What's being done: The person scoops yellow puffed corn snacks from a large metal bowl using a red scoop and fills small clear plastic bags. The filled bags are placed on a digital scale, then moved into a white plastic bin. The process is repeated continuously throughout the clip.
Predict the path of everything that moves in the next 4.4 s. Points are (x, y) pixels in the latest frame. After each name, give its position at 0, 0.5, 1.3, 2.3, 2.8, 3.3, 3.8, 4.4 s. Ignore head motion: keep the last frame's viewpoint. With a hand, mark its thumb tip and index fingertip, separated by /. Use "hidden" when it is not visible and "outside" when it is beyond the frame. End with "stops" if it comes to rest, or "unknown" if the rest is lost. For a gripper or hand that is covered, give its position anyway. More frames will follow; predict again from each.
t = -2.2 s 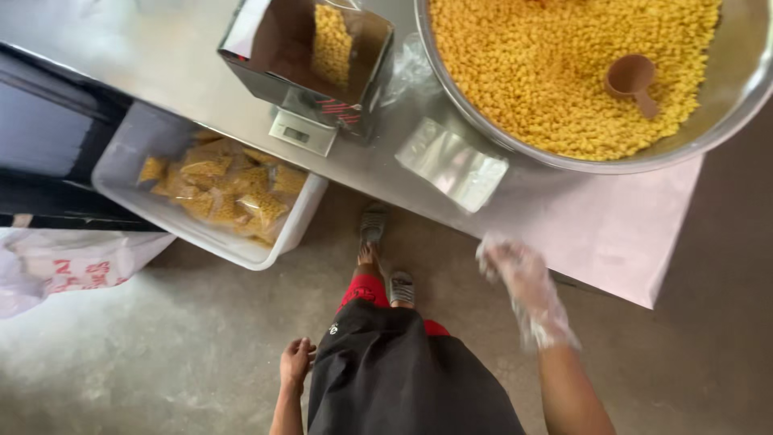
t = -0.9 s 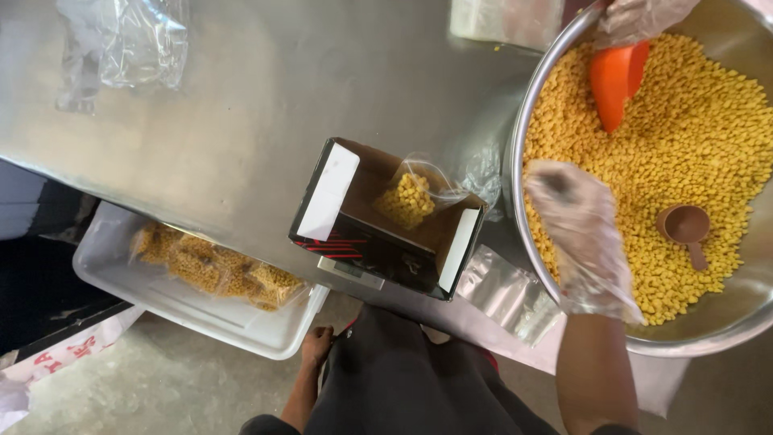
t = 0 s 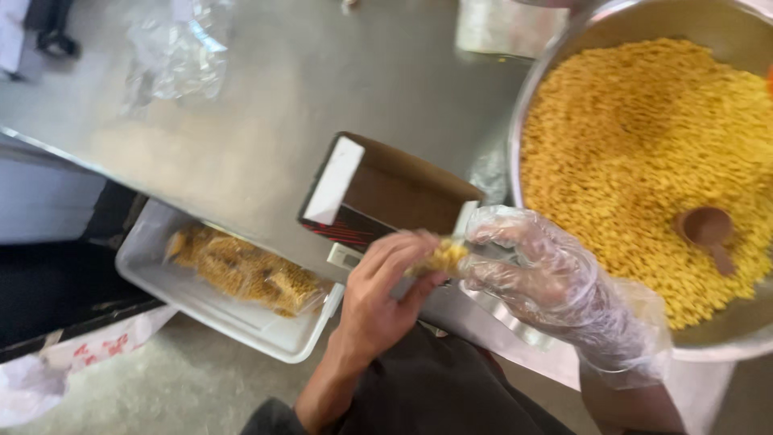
clear plastic snack bag: (444, 255) (582, 303) (616, 316) (496, 341) (388, 319) (357, 327) (277, 266) hidden
left hand: (440, 272)/(426, 247) (601, 296)/(598, 285) (637, 307)/(624, 296) (490, 360)/(449, 347) (411, 357)/(357, 355) (341, 351)/(329, 350) (340, 312)/(317, 299) (521, 301)/(513, 299)
right hand: (477, 272)/(469, 250) (611, 317)/(625, 302) (659, 309)/(668, 307) (514, 341)/(529, 340) (413, 341)/(414, 331) (362, 335)/(365, 326) (430, 311)/(427, 300) (580, 363)/(576, 355)

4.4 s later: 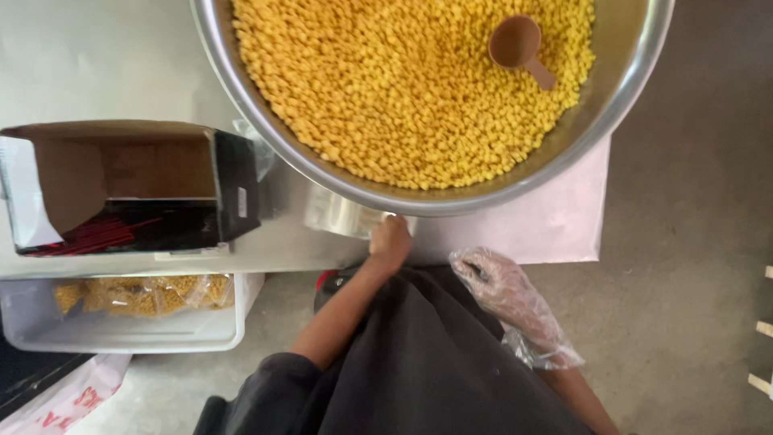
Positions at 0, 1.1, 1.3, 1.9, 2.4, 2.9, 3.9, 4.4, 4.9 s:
clear plastic snack bag: hidden (375, 229) (372, 233) (362, 225) (394, 261) (343, 239) (306, 164) (322, 156) (329, 258)
left hand: (407, 218)/(402, 218) (389, 209)/(381, 219) (389, 211)/(370, 224) (399, 246)/(385, 246) (404, 277)/(392, 280) (408, 251)/(396, 261) (363, 233)/(354, 243) (384, 231)/(369, 239) (387, 271)/(384, 213)
right hand: (457, 267)/(456, 258) (503, 208)/(461, 226) (445, 231)/(434, 233) (389, 253)/(389, 242) (406, 268)/(411, 278) (403, 251)/(399, 250) (309, 197)/(298, 174) (297, 155)/(285, 136) (394, 264)/(371, 263)

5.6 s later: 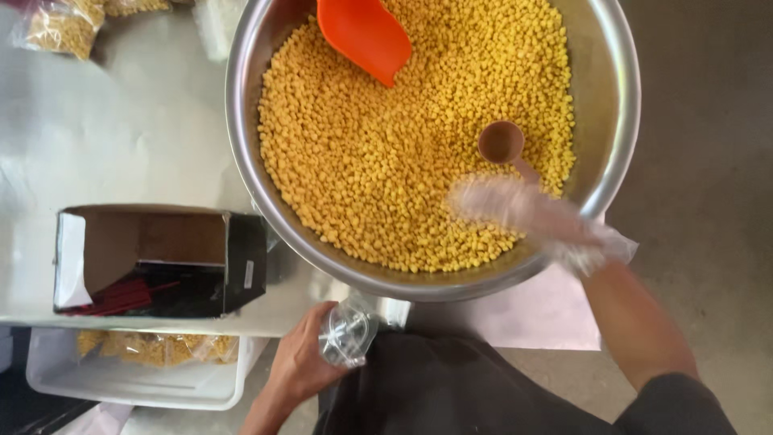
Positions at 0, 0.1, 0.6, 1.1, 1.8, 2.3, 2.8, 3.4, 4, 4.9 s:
clear plastic snack bag: (345, 335) (348, 335) (331, 331) (382, 174) (440, 126) (393, 103) (437, 117) (449, 106) (409, 122) (417, 122)
small brown measuring scoop: (502, 144) (500, 144) (534, 45) (468, 124) (489, 66) (476, 113) (514, 60) (515, 28) (485, 105) (472, 64)
left hand: (361, 363)/(334, 300) (368, 381)/(332, 297) (355, 368)/(313, 295) (414, 209)/(380, 131) (464, 160)/(418, 84) (417, 140)/(352, 56) (450, 151)/(425, 79) (463, 143)/(427, 73) (450, 147)/(386, 79) (436, 158)/(397, 93)
right hand: (461, 206)/(447, 196) (507, 139)/(525, 136) (536, 45)/(510, 90) (473, 135)/(465, 144) (495, 107)/(535, 35) (473, 123)/(502, 94) (516, 97)/(556, 45) (507, 72)/(568, 4) (506, 97)/(507, 122) (461, 108)/(513, 45)

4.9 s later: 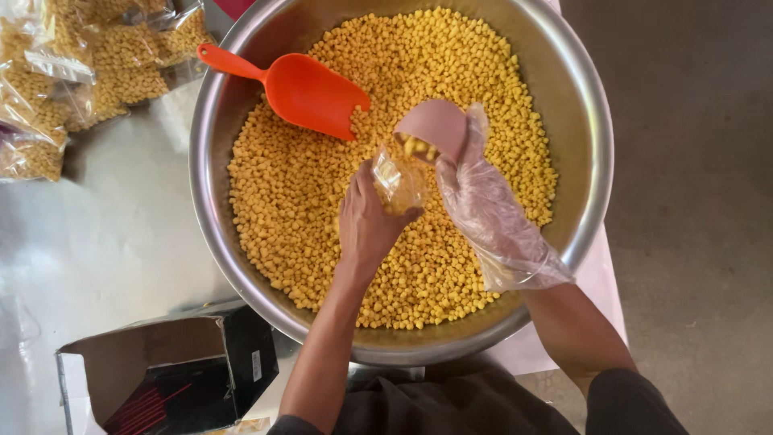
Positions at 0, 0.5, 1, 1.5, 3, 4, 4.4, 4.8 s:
clear plastic snack bag: (394, 181) (403, 177) (395, 195) (444, 241) (463, 258) (226, 343) (94, 398) (156, 347)
small brown measuring scoop: (432, 130) (422, 130) (437, 153) stops
left hand: (421, 212)/(368, 158) (432, 196)/(370, 145) (434, 207)/(356, 163) (457, 257)/(436, 214) (404, 260)/(403, 251) (320, 421)/(315, 416) outside outside
right hand: (433, 169)/(469, 104) (438, 174)/(478, 103) (426, 239)/(439, 163) (498, 201)/(471, 174) (495, 244)/(490, 232) (278, 312)/(268, 307) (116, 378)/(107, 380) (165, 326)/(164, 322)

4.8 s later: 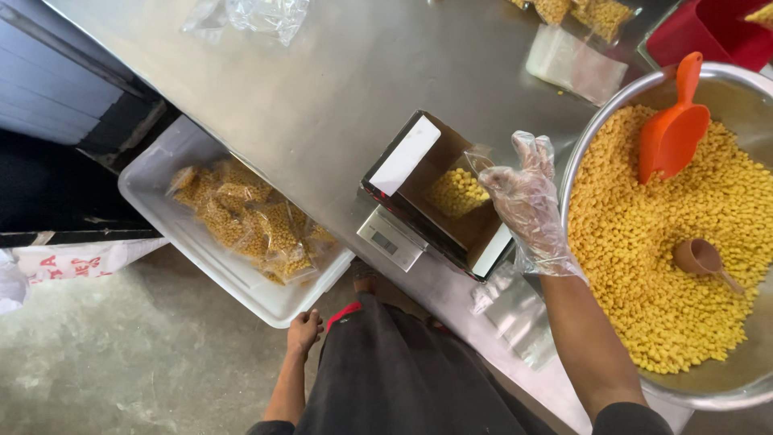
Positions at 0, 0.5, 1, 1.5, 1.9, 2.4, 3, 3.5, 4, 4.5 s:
clear plastic snack bag: (463, 188) (464, 186) (464, 186) (464, 186) (470, 181) (441, 291) (451, 276) (463, 262) (438, 283) (419, 265)
left hand: (320, 299)/(322, 306) (302, 276)/(325, 288) (315, 290)/(314, 306) (321, 283)/(320, 297) (332, 271)/(330, 268) (459, 248)/(454, 236) (457, 270)/(454, 259) (483, 257)/(477, 242) (447, 293)/(440, 267) (431, 268)/(422, 260)
right hand: (481, 183)/(484, 180) (523, 195)/(540, 183) (531, 259)/(534, 257) (506, 188)/(528, 177) (485, 178)/(487, 182) (500, 271)/(519, 232) (494, 281)/(503, 271) (502, 264)/(517, 256) (474, 279)/(500, 270) (452, 279)/(476, 266)

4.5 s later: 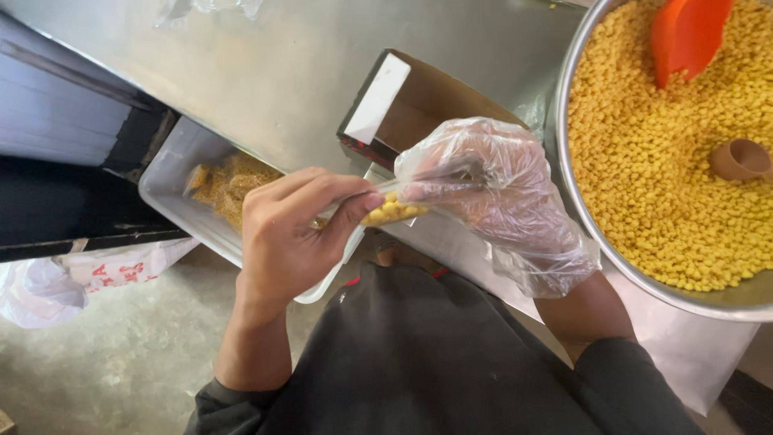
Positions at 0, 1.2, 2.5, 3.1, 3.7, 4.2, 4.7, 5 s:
clear plastic snack bag: (393, 204) (521, 226) (318, 227) stops
left hand: (379, 192)/(365, 184) (615, 238)/(619, 231) (406, 272)/(387, 256) (564, 294)/(549, 265) (570, 285)/(552, 276) (559, 286)/(549, 286) (547, 283)/(543, 281) (565, 294)/(544, 295)
right hand: (401, 199)/(420, 180) (654, 250)/(684, 234) (633, 212)/(617, 215) (657, 232)/(664, 229) (651, 232)/(652, 227) (652, 232)/(655, 228) (646, 239)/(650, 233) (663, 265)/(657, 260)

